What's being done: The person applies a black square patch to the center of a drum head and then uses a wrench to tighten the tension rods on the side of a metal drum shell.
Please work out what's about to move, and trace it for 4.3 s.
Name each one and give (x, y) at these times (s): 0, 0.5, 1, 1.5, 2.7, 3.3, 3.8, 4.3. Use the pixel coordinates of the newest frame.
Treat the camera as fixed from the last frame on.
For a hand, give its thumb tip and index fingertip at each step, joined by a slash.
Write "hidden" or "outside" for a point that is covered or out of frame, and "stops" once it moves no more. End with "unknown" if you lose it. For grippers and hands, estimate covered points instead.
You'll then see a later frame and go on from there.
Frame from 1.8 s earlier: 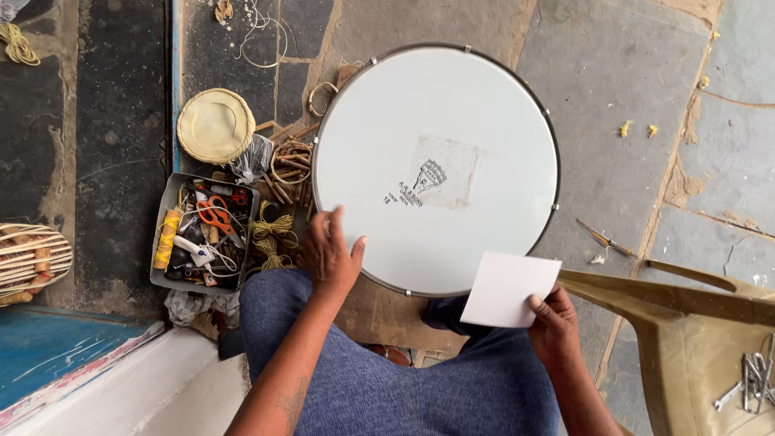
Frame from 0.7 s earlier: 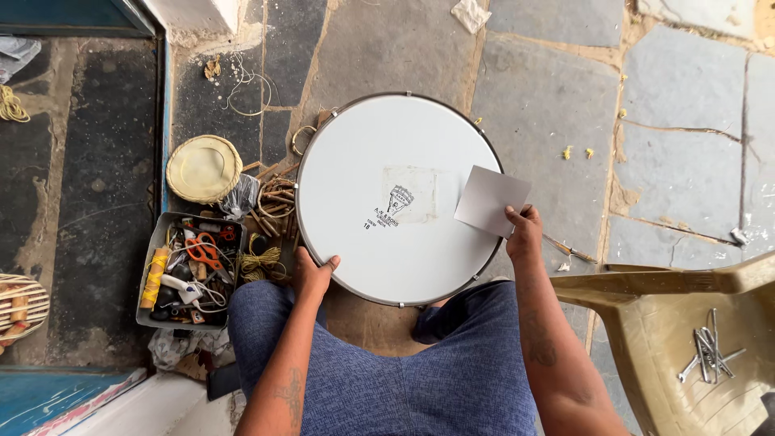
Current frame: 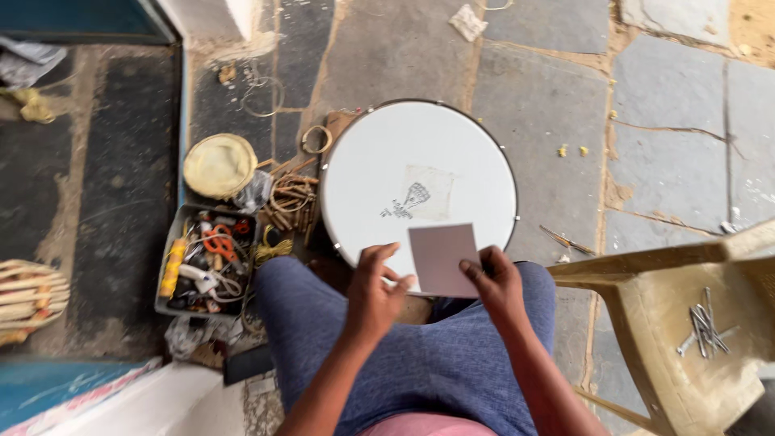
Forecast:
black square adhesive patch: (444, 259) (414, 353) (409, 364) (411, 340) (416, 352) (413, 355) (400, 354) (393, 343)
white backing paper: (444, 259) (414, 353) (409, 364) (410, 338) (415, 352) (411, 355) (396, 352) (387, 339)
left hand: (413, 280)/(396, 247) (417, 318)/(415, 317) (427, 341)/(419, 338) (427, 352)/(422, 346) (418, 359)/(416, 358) (414, 368)/(414, 368) (415, 368)/(408, 370) (419, 370)/(415, 370)
right hand: (466, 264)/(474, 267) (439, 328)/(429, 321) (441, 345)/(432, 340) (434, 352)/(426, 348) (423, 363)/(423, 356) (422, 372)/(424, 364) (423, 374)/(416, 364) (428, 369)/(421, 364)

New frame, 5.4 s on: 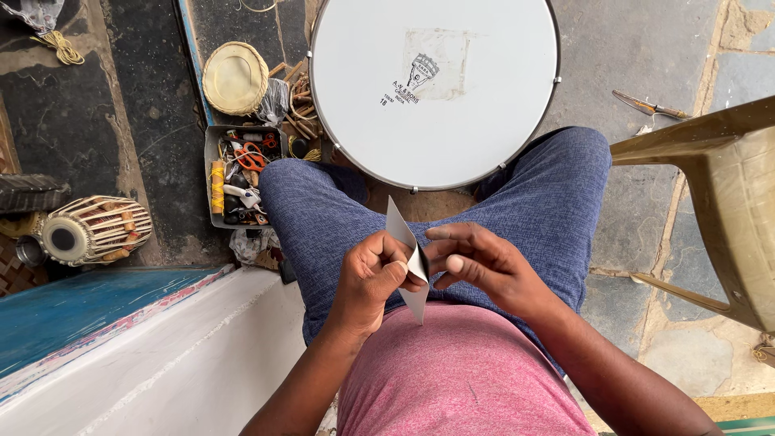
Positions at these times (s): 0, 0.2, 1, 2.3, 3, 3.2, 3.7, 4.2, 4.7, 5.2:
black square adhesive patch: (418, 259) (420, 260) (451, 247) (479, 233) (397, 212) (389, 204) (390, 193) (425, 193) (448, 117) (444, 93)
white backing paper: (408, 258) (411, 258) (433, 246) (387, 243) (329, 246) (297, 259) hidden hidden hidden hidden
left hand: (404, 262)/(401, 266) (409, 261)/(408, 264) (415, 248)/(424, 232) (334, 253)/(335, 246) (295, 276)/(292, 268) (267, 287)/(267, 282) (336, 242)/(331, 219) (377, 220)/(375, 222) (403, 142)/(402, 148) (413, 121)/(409, 128)
right hand: (454, 261)/(434, 236) (439, 271)/(429, 250) (450, 249)/(454, 241) (548, 211)/(556, 207) (443, 178)/(449, 172) (441, 164)/(449, 160) (437, 149)/(447, 145) (480, 155)/(485, 150) (490, 91)/(495, 93) (476, 65)/(479, 66)

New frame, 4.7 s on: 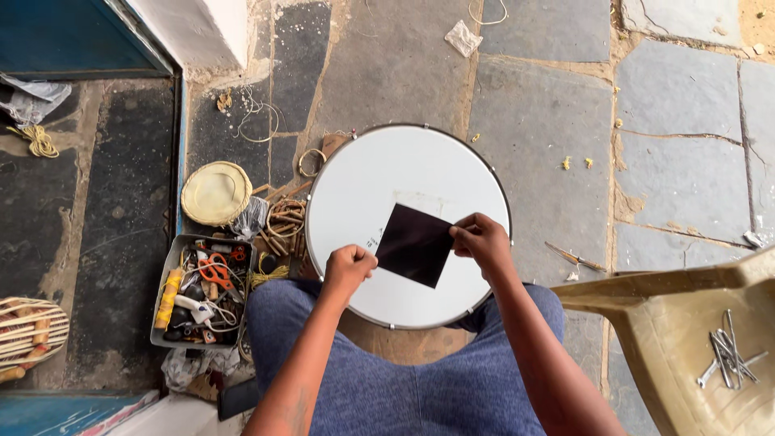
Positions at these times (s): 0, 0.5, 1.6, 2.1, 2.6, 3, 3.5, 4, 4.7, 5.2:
black square adhesive patch: (415, 245) (412, 219) (407, 214) (406, 215) (406, 213) (405, 212) (407, 214) (403, 230) (408, 215) (408, 215)
left hand: (374, 261)/(372, 266) (382, 239)/(378, 245) (378, 238)/(375, 242) (377, 238)/(374, 242) (378, 236)/(374, 239) (378, 236)/(374, 238) (377, 239)/(375, 242) (375, 251)/(370, 252) (397, 226)/(396, 197) (393, 239)/(377, 203)
right hand: (452, 228)/(456, 230) (439, 201)/(442, 201) (433, 194)/(435, 193) (431, 195)/(434, 193) (430, 190)/(434, 188) (429, 192)/(434, 189) (429, 194)/(433, 192) (426, 210)/(436, 192) (404, 237)/(408, 207) (412, 232)/(420, 198)

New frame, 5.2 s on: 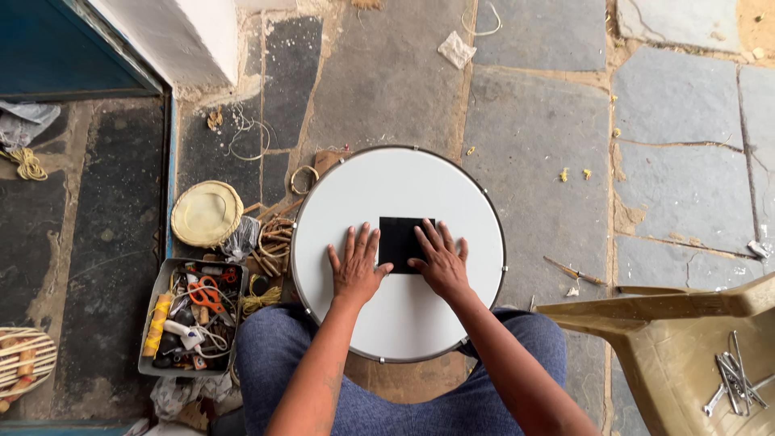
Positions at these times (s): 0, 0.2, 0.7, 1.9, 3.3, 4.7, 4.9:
left hand: (391, 267)/(375, 230) (386, 267)/(368, 233) (377, 265)/(365, 235) (375, 266)/(363, 236) (368, 263)/(364, 238) (380, 271)/(365, 242) (380, 272)/(366, 242)
right hand: (410, 260)/(418, 225) (426, 248)/(442, 220) (393, 254)/(409, 216) (405, 215)/(429, 188) (378, 270)/(402, 218) (396, 224)/(422, 186) (425, 222)/(452, 193)

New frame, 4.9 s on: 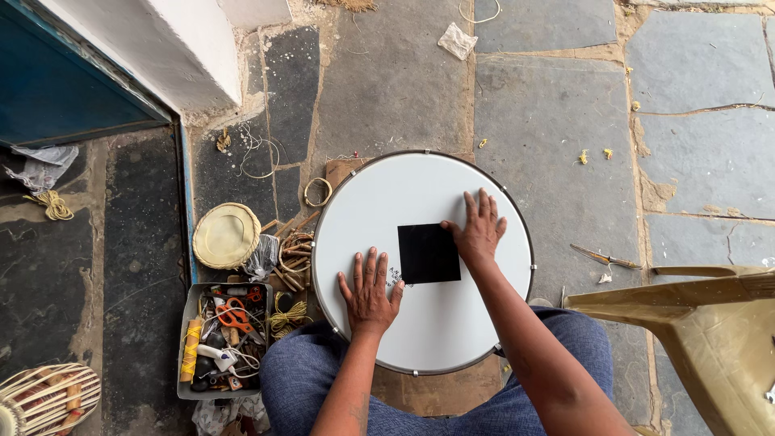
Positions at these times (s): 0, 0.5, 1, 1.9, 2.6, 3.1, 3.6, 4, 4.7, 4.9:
right hand: (443, 226)/(468, 193) (396, 245)/(422, 204) (429, 260)/(455, 225) (412, 271)/(434, 231) (409, 281)/(427, 238) (415, 253)/(432, 216) (405, 278)/(425, 234) (414, 248)/(437, 208) (414, 259)/(440, 222) (432, 243)/(460, 209)

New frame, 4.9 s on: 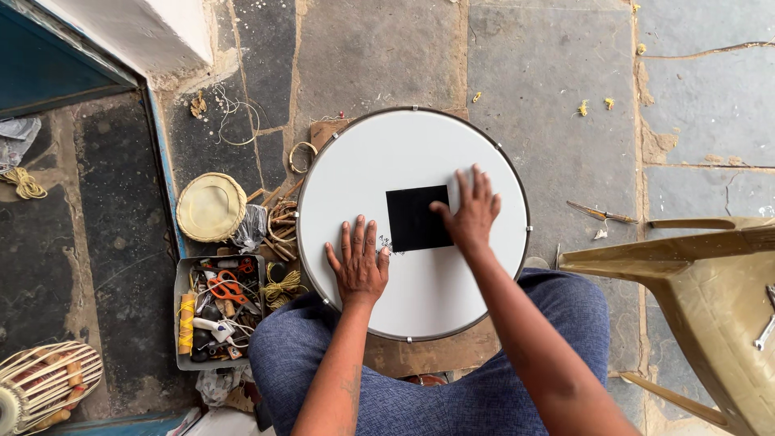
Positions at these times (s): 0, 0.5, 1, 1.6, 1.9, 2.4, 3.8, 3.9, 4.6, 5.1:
right hand: (427, 210)/(455, 174) (440, 194)/(469, 157) (379, 218)/(398, 173) (438, 247)/(467, 200) (447, 228)/(473, 188) (392, 241)/(411, 187) (419, 215)/(441, 178) (431, 202)/(448, 171) (408, 215)/(436, 177) (379, 180)/(393, 148)

